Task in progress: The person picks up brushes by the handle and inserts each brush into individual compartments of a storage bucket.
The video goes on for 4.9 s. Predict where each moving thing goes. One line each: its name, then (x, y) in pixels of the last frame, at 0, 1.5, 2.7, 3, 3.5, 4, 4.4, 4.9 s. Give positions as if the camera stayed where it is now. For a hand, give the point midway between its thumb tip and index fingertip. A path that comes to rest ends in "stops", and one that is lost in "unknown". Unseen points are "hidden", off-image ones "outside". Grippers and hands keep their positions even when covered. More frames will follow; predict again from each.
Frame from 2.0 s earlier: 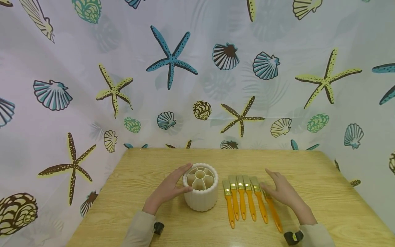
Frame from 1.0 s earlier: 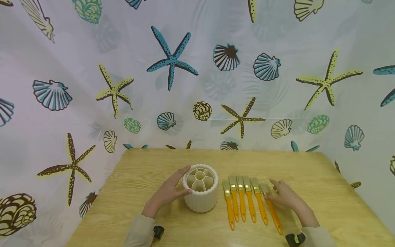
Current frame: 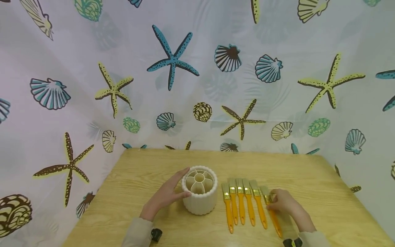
orange-handled paintbrush: (272, 211) (272, 211) (274, 208) (273, 206) (273, 202) (270, 199) (267, 196) (263, 192)
right hand: (266, 196) (268, 199) (267, 196) (266, 194) (266, 190) (264, 186) (263, 184) (260, 181)

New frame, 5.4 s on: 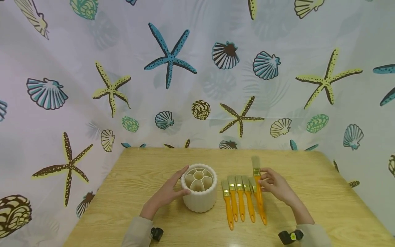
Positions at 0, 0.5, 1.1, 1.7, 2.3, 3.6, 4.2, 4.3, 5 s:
orange-handled paintbrush: (258, 183) (256, 180) (252, 178) (248, 174) (244, 171) (235, 165) (233, 162) (233, 162) (230, 157)
right hand: (256, 173) (254, 170) (251, 168) (248, 165) (244, 162) (236, 158) (234, 156) (234, 156) (231, 152)

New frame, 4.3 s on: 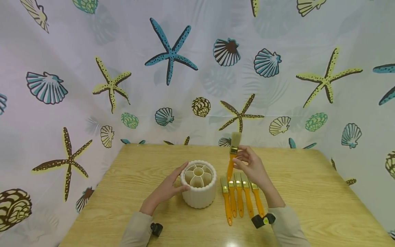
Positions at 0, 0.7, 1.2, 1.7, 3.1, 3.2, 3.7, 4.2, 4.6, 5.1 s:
orange-handled paintbrush: (233, 158) (230, 154) (227, 152) (224, 152) (216, 156) (215, 158) (213, 160) (212, 163) (211, 165) (210, 167)
right hand: (234, 153) (230, 149) (229, 147) (226, 148) (218, 152) (218, 152) (216, 154) (214, 156) (212, 158) (211, 159)

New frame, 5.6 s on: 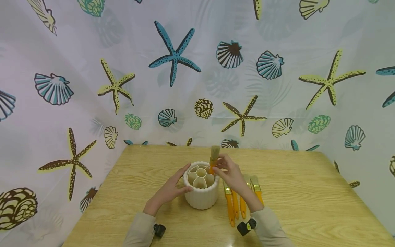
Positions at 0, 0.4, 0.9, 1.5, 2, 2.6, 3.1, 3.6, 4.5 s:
right hand: (214, 162) (214, 162) (219, 158) (221, 160) (225, 161) (232, 162) (237, 163) (242, 166) (251, 167)

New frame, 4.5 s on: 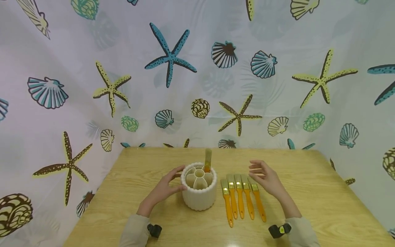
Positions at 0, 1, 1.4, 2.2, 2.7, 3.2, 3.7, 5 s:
right hand: (248, 165) (254, 168) (254, 172) (255, 180) (254, 182) stops

